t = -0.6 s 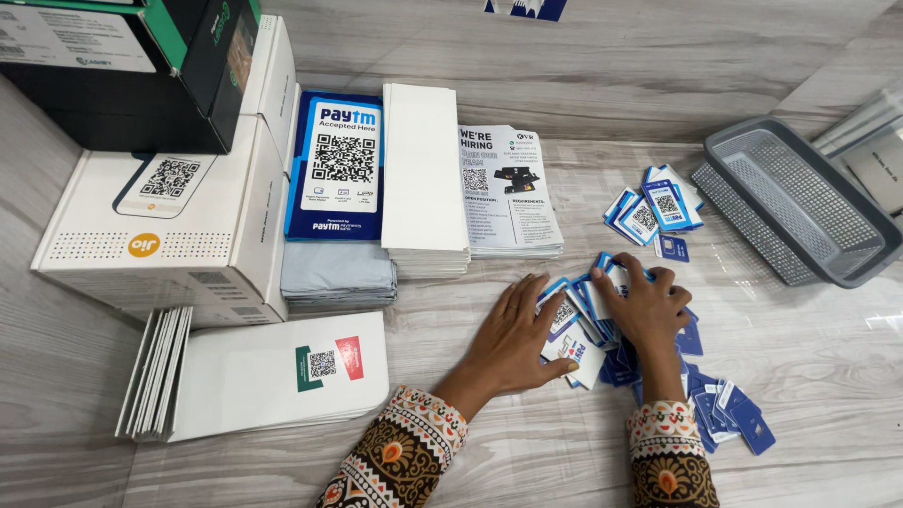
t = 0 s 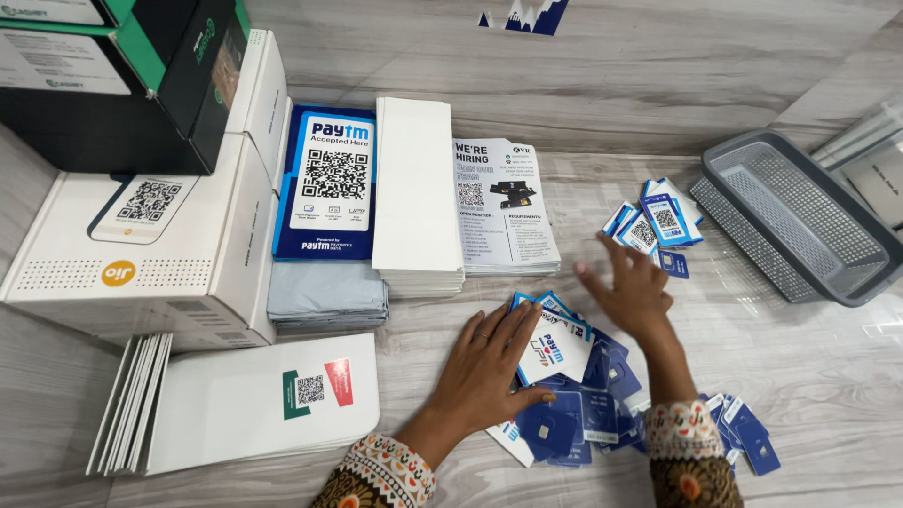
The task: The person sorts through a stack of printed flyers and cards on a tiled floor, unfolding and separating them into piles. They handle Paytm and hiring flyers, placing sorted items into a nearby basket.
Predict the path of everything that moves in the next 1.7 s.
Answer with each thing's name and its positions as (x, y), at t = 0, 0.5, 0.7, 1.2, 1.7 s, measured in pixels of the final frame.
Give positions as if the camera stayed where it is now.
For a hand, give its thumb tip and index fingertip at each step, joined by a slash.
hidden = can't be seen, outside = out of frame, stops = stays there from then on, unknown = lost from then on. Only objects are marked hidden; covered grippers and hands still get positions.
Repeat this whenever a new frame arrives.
bunch of small blue QR code cards: (653, 226) (638, 224) (638, 231) (606, 282) (595, 299)
left hand: (557, 403)/(537, 308) (550, 389)/(523, 305) (551, 388)/(527, 307) (521, 379)/(525, 312) (482, 368)/(515, 342)
right hand: (578, 270)/(601, 239) (628, 187)/(658, 174) (627, 200)/(652, 186) (595, 251)/(621, 232) (569, 277)/(602, 261)

